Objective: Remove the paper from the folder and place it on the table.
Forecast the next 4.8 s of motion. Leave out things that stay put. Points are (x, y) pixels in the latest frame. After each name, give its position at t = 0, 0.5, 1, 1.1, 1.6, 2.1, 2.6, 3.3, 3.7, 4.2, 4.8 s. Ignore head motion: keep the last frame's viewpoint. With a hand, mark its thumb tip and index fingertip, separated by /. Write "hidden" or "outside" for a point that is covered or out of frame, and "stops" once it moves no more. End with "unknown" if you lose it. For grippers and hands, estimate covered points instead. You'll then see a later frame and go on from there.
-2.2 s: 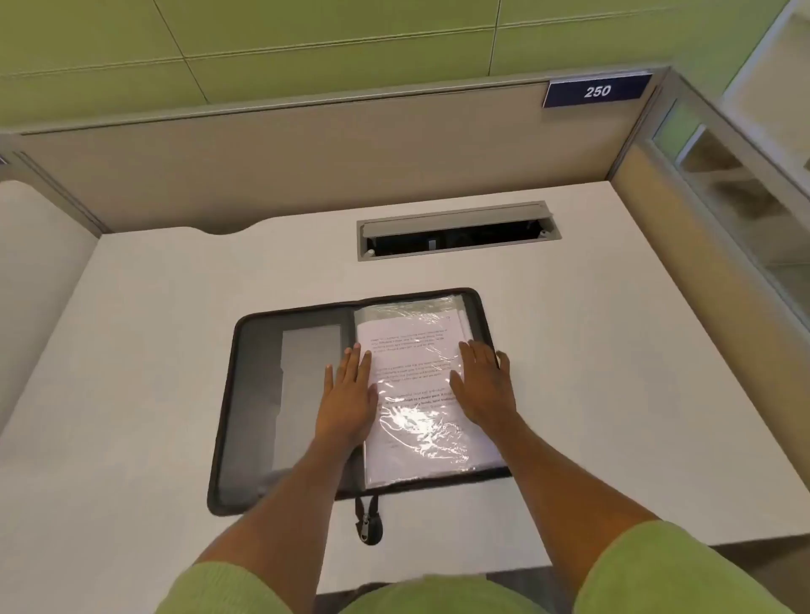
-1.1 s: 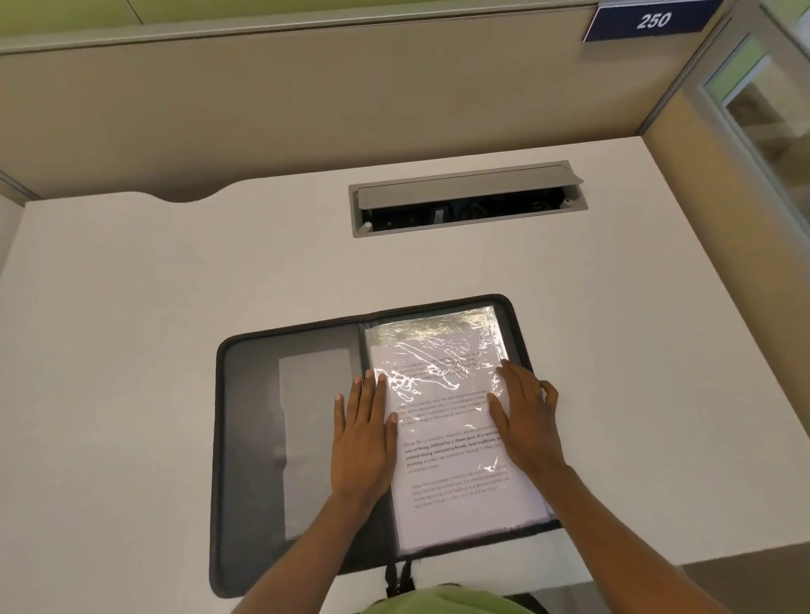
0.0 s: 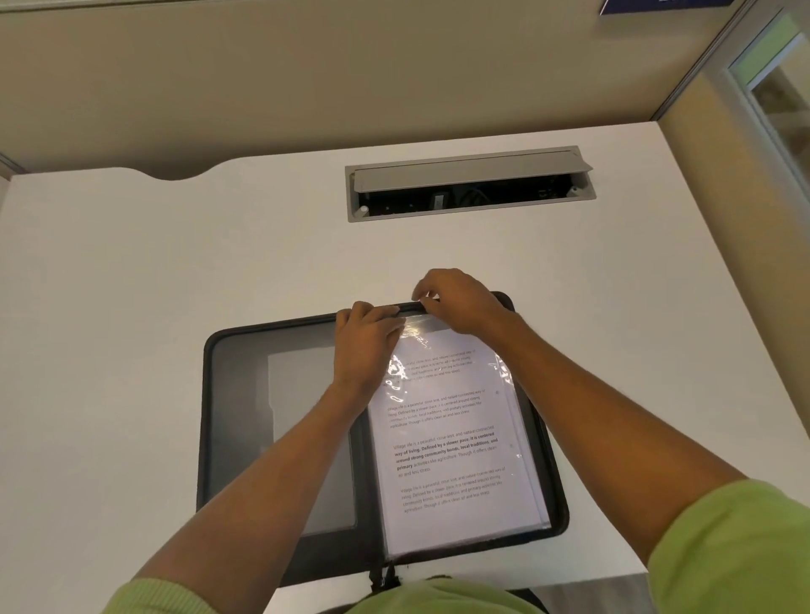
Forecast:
printed paper sheet marked 1: (453, 434) (453, 434) (453, 434) (451, 434) (452, 421) (431, 344) (411, 232) (405, 244) (378, 300) (215, 414) (163, 430)
left hand: (399, 327)/(401, 322) (399, 330)/(399, 326) (389, 331)/(395, 329) (391, 330)/(395, 329) (393, 355)/(369, 324) (418, 374)/(384, 339) (417, 375)/(385, 339) (351, 286)/(319, 256) (312, 368)/(319, 357) (122, 457)/(128, 455) (97, 457)/(71, 425)
right hand: (427, 296)/(417, 297) (416, 308)/(410, 313) (428, 321)/(421, 330) (429, 321)/(428, 329) (436, 312)/(431, 318) (435, 252)/(420, 249) (422, 116)/(406, 126) (457, 126)/(445, 131) (505, 242)/(529, 190) (260, 441)/(246, 409) (161, 451)/(150, 438)

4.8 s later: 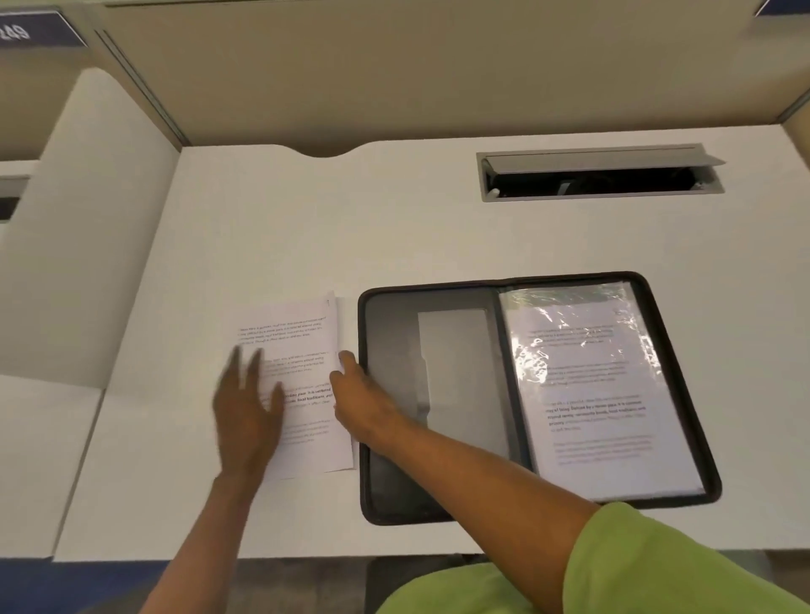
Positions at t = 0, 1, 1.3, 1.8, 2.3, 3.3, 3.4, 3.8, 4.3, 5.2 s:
printed paper sheet marked 1: (291, 384) (310, 371) stops
clear plastic sleeve: (595, 386) (595, 386) (595, 386) (595, 386) (595, 386) (672, 393) (672, 392) (677, 392) (684, 392) (724, 391)
left hand: (276, 386)/(255, 356) (384, 378)/(361, 342) (423, 369)/(391, 336) (449, 367)/(416, 337) (615, 307)/(614, 278) (622, 293)/(623, 289) (625, 292)/(625, 295) (626, 292)/(624, 291) (621, 289)/(619, 288) (653, 240)/(635, 256)
right hand: (338, 384)/(324, 373) (514, 407)/(525, 364) (553, 403)/(565, 360) (611, 386)/(625, 348) (722, 380)/(734, 367) (705, 341)/(716, 327) (708, 343)/(717, 330) (723, 341)/(723, 339) (730, 339)/(724, 337) (742, 368)/(721, 342)

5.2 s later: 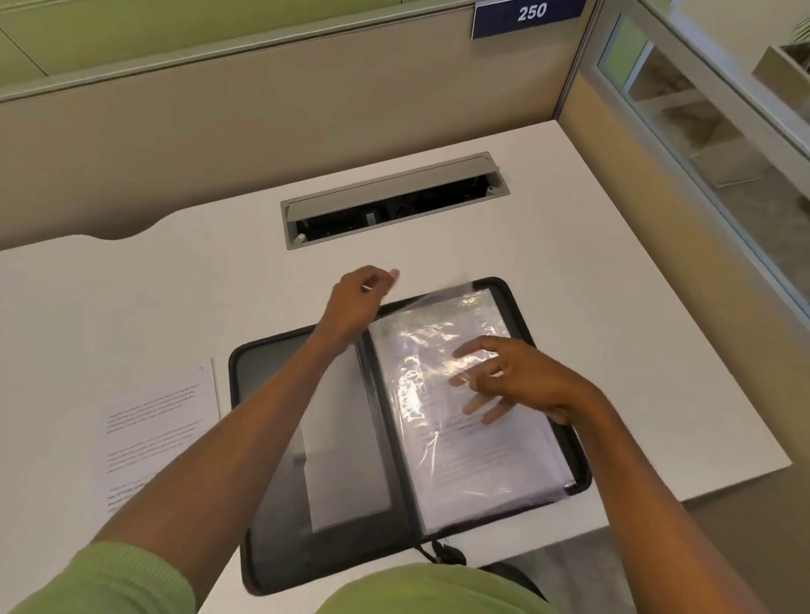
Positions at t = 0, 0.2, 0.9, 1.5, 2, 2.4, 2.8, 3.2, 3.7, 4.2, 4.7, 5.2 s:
printed paper sheet marked 2: (468, 418) (468, 418) (468, 418) (468, 418) (468, 418) (468, 418) (468, 418) (466, 413) (464, 412) (439, 320) (387, 203) (301, 255)
clear plastic sleeve: (466, 408) (383, 426) (323, 460) (330, 455) stops
clear plastic sleeve: hidden (458, 413) (458, 413) (467, 405) (469, 401) (470, 401) (470, 402) (466, 404) (465, 406) (464, 412) (465, 411) (461, 406)
left hand: (394, 271)/(394, 286) (331, 251)/(351, 286) (262, 363)/(258, 366) (406, 313)/(404, 301) (411, 317)/(413, 314) (408, 317)/(408, 316) (412, 304)/(415, 313) (407, 308)/(419, 317) (432, 318)/(426, 315) (403, 244)/(399, 244) (336, 122)/(339, 119) (238, 181)/(242, 181)
right hand: (472, 383)/(458, 359) (374, 393)/(365, 359) (475, 371)/(480, 353) (504, 352)/(507, 351) (508, 349)/(511, 349) (507, 350)/(511, 350) (507, 348)/(510, 349) (503, 351)/(507, 352) (502, 364)/(513, 360) (518, 395)/(526, 385) (520, 395)/(524, 381) (360, 263)/(387, 211)

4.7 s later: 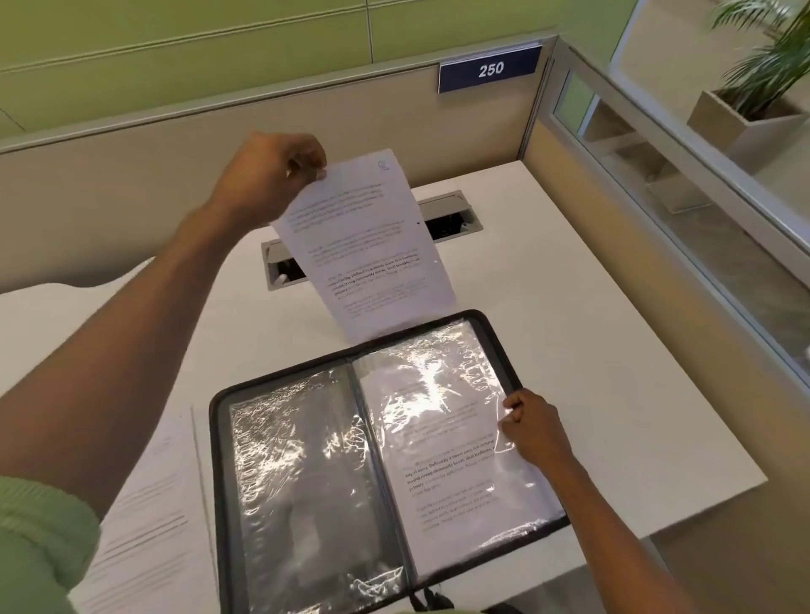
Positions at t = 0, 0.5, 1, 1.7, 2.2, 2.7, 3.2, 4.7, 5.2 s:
printed paper sheet marked 2: (364, 247) (291, 300) (221, 417) (119, 537) (135, 529) (128, 527) stops
clear plastic sleeve: (452, 446) (447, 441) (447, 441) (447, 441) (447, 441) (447, 441) (447, 441) (311, 495) (313, 489)
left hand: (313, 173)/(316, 171) (219, 238)/(223, 238) (136, 453)/(149, 426) (36, 573)/(21, 560) (64, 575)/(66, 540) (124, 543)/(108, 507) (185, 530)/(174, 486) (253, 468)/(253, 476) (412, 436)/(402, 393)
right hand: (504, 426)/(508, 411) (340, 308)/(364, 258) (231, 404)/(240, 377) (168, 496)/(152, 484) (170, 513)/(169, 467) (186, 517)/(191, 468) (419, 487)/(438, 444) (353, 532)/(354, 477) (435, 382)/(442, 348)

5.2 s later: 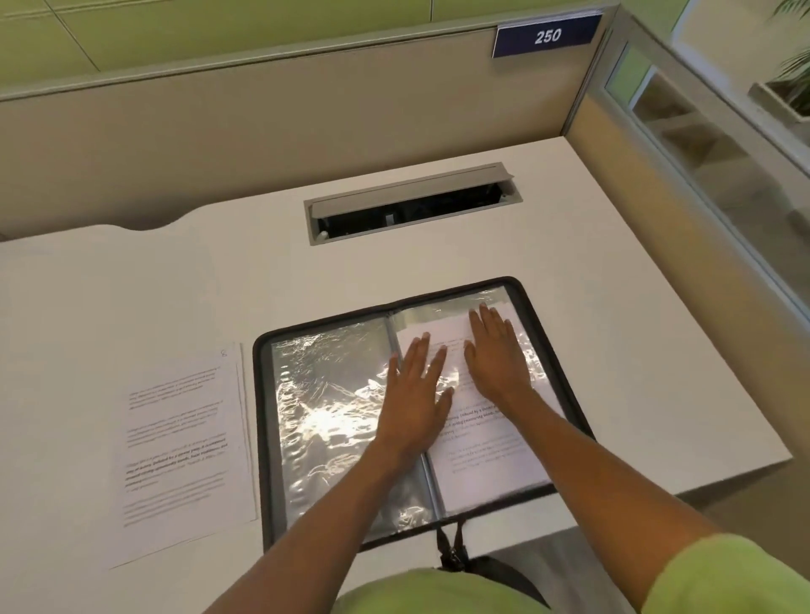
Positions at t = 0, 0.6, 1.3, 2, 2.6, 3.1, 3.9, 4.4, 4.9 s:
printed paper sheet marked 3: (478, 408) (478, 408) (478, 408) (494, 402) (480, 378) (458, 323) (363, 184) (177, 317) (143, 445)
clear plastic sleeve: (477, 400) (477, 400) (494, 394) (492, 396) (487, 391) stops
left hand: (449, 384)/(440, 345) (460, 374)/(450, 342) (430, 307)/(430, 308) (420, 311)/(425, 310) (493, 388)/(479, 348) (515, 396)/(498, 356) (391, 308)/(350, 285) (142, 357)/(150, 348) (92, 456)/(96, 453)
right hand: (471, 339)/(479, 308) (483, 320)/(469, 305) (475, 291)/(474, 292) (447, 311)/(442, 315) (440, 299)/(436, 294) (425, 243)/(422, 244) (360, 114)/(354, 118) (162, 231)/(158, 229) (179, 405)/(178, 361)

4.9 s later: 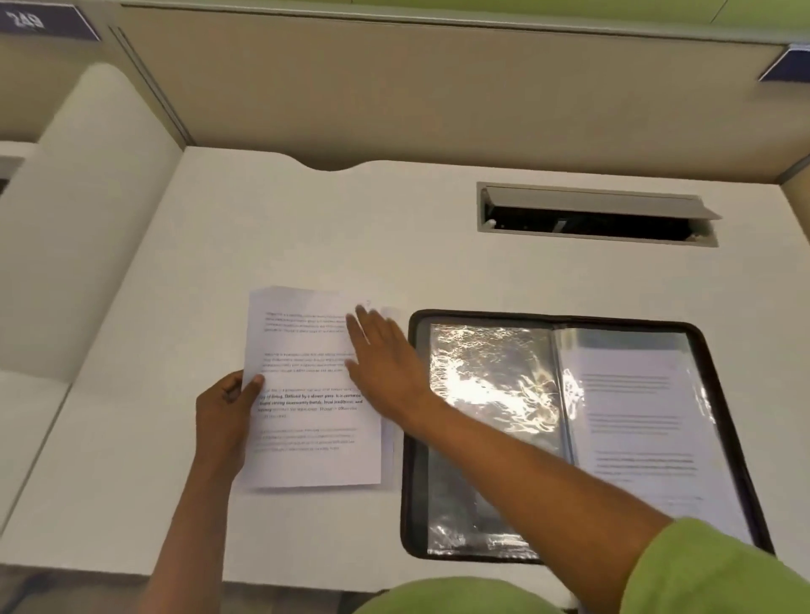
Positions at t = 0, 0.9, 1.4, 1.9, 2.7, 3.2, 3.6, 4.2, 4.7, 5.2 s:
clear plastic sleeve: (652, 437) (652, 437) (652, 437) (652, 437) (652, 437) (652, 437) (652, 437) (652, 437) (564, 421) (494, 441)
left hand: (264, 379)/(267, 377) (275, 390)/(253, 365) unknown
right hand: (350, 358)/(357, 315) (360, 401)/(380, 360) (372, 407)/(373, 373) (363, 409)/(361, 369) (358, 425)/(354, 383) (378, 409)/(386, 367) (562, 436)/(583, 401) (672, 539)/(710, 505) (597, 549)/(579, 481) (614, 461)/(624, 419)

